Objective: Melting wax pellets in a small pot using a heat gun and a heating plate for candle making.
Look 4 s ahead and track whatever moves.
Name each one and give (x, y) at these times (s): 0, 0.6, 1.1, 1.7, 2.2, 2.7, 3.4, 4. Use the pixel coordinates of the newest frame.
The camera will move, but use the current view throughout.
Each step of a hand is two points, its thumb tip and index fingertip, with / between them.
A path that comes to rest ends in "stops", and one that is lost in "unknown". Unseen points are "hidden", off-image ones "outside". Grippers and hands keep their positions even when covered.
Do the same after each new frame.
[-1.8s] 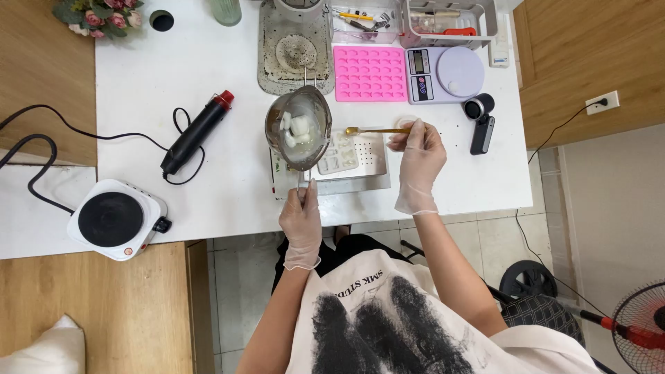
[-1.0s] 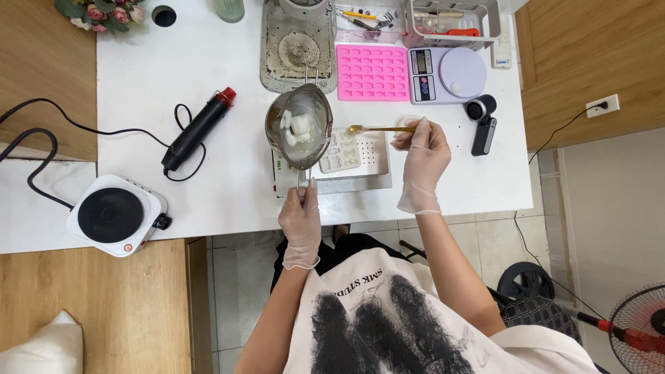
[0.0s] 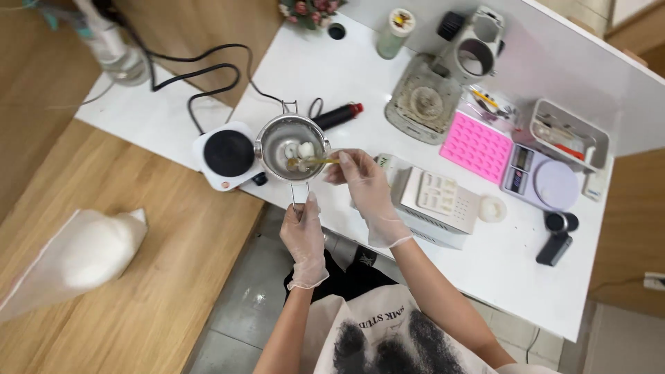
small steel melting pot with wire handle: (292, 149) (225, 152) (235, 141) (234, 142) (234, 142) (243, 134) (229, 149) (234, 148)
long gold spoon: (316, 161) (257, 149) (257, 149) (257, 149) (257, 149) (257, 149) (234, 152) (216, 140)
left hand: (311, 197)/(315, 213) (229, 191)/(238, 201) (224, 188)/(246, 192) (222, 188)/(247, 192) (221, 193)/(239, 198) (223, 211)/(215, 214) (245, 194)/(249, 194) (244, 190)/(255, 204)
right hand: (345, 157)/(334, 155) (271, 169)/(277, 169) (253, 177)/(257, 175) (264, 164)/(251, 183) (266, 169)/(249, 183) (279, 163)/(271, 174) (239, 144)/(234, 145) (208, 139)/(211, 138)

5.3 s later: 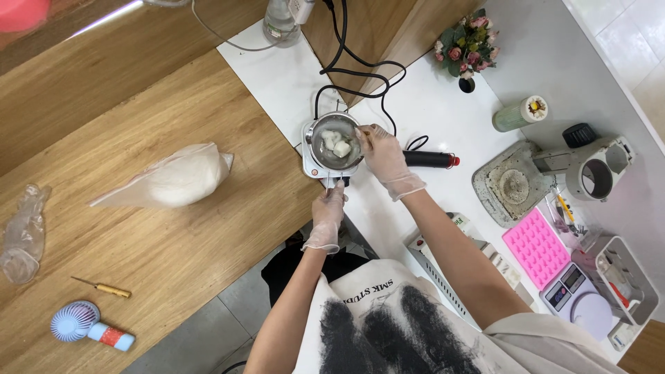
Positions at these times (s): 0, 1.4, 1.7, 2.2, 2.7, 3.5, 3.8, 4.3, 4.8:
long gold spoon: (355, 135) (349, 136) (351, 137) (346, 133) (339, 137) (342, 133) (344, 138) (342, 128) (333, 117)
right hand: (358, 132)/(358, 132) (354, 126)/(353, 126) (359, 124)/(358, 133) (353, 121)/(349, 127) (341, 134)/(337, 144) (349, 137)/(344, 129) (355, 144)/(356, 138) (360, 128)/(341, 129) (357, 107)/(340, 107)

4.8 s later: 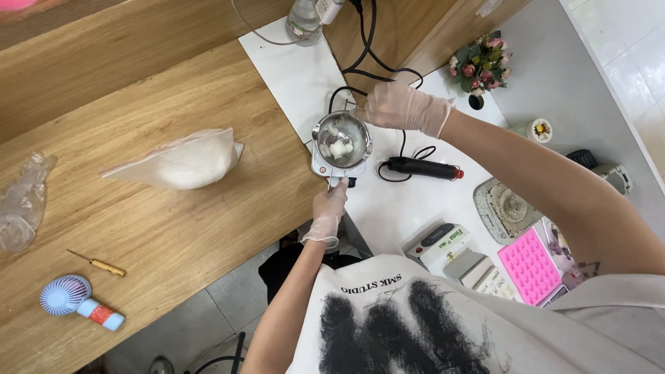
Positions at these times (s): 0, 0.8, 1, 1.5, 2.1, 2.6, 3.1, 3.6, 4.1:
long gold spoon: (347, 117) (358, 128) (358, 133) (361, 147) (360, 155) (358, 155) (360, 153) (348, 158) hidden
right hand: (374, 108)/(357, 106) (387, 128)/(374, 121) (393, 137)/(383, 130) (391, 157)/(393, 155) (378, 160)/(380, 160) (367, 157)/(374, 162) (371, 154)/(376, 155) (365, 162)/(369, 159) (342, 145)/(345, 141)

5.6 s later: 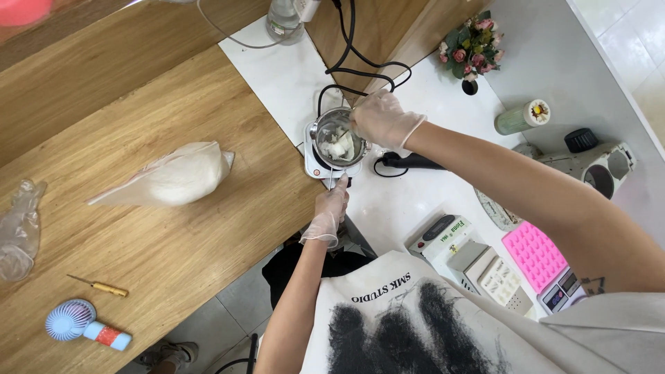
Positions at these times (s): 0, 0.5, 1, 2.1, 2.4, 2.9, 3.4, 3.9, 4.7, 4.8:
long gold spoon: (351, 125) (343, 121) (344, 116) (358, 115) (366, 132) (369, 135) (364, 154) (368, 137) (361, 157) (364, 147)
left hand: (345, 175)/(344, 196) (340, 179)/(331, 188) (339, 181)/(325, 191) (339, 176)/(323, 158) (337, 173)/(322, 158) (343, 175)/(327, 161) (346, 176)/(334, 172) (355, 175)/(351, 186) (360, 178)/(355, 185) (359, 178)/(357, 186)
right hand: (347, 129)/(366, 128) (354, 120)/(358, 115) (363, 111)/(348, 109) (387, 114)/(358, 102) (389, 135)/(373, 124) (394, 140)/(381, 128) (378, 153)/(372, 153) (401, 144)/(398, 145) (369, 151)/(378, 153) (374, 145)/(374, 145)

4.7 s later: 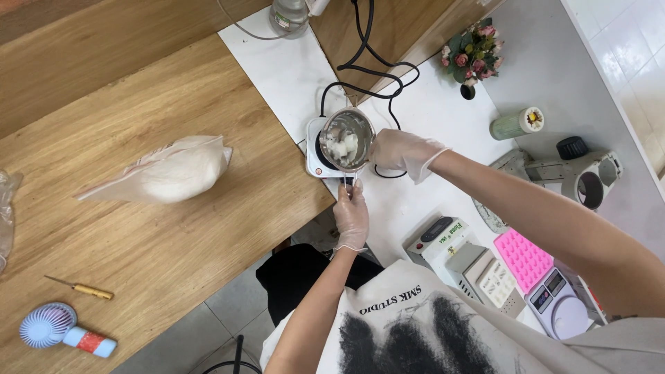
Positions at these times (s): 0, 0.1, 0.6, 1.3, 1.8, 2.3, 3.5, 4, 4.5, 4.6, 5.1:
small steel melting pot with wire handle: (346, 139) (346, 140) (344, 139) (341, 139) (343, 138) (342, 139) (340, 138) (340, 140) (334, 144) (334, 146) (339, 140)
long gold spoon: (362, 161) (365, 152) (367, 142) (362, 147) (364, 147) (362, 160) (360, 148) (357, 157) (339, 161) (340, 164) (349, 138)
right hand: (371, 156)/(379, 158) (376, 150)/(375, 150) (396, 143)/(396, 143) (380, 146)/(371, 147) (398, 155)/(397, 153) (377, 158)/(374, 160) (388, 152)/(372, 139) (370, 165)/(365, 162) (342, 167)/(345, 172) (341, 171)/(340, 173) (361, 140)/(357, 139)

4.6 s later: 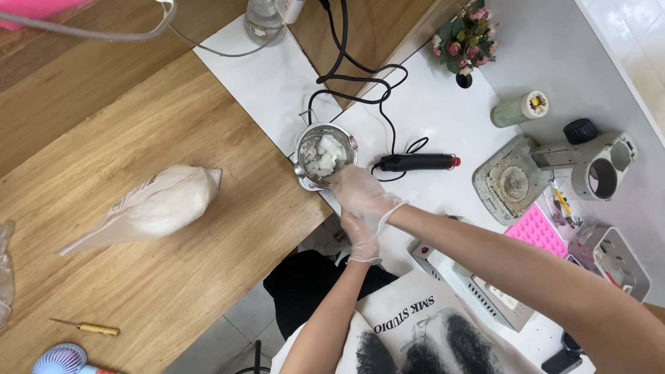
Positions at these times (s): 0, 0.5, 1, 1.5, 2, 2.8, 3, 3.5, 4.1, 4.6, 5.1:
long gold spoon: (330, 179) (337, 151) (346, 141) (347, 144) (347, 137) (325, 131) (334, 134) (345, 152) (352, 149) (350, 139) (334, 128)
left hand: (348, 201)/(353, 193) (353, 192)/(357, 203) (327, 201)/(300, 179) (329, 201)/(313, 187) (321, 200)/(307, 190) (320, 202)/(306, 185) (321, 202)/(305, 185) (332, 204)/(323, 211) (336, 204)/(328, 207) (337, 205)/(327, 207) (333, 201)/(323, 207)
right hand: (332, 186)/(332, 187) (349, 153)/(346, 151) (366, 146)/(372, 148) (360, 147)/(362, 151) (356, 138)/(370, 144) (335, 125)/(334, 129) (350, 141)/(362, 139) (360, 155)/(369, 161) (361, 151)/(376, 156) (361, 132)/(381, 141) (344, 124)/(359, 127)

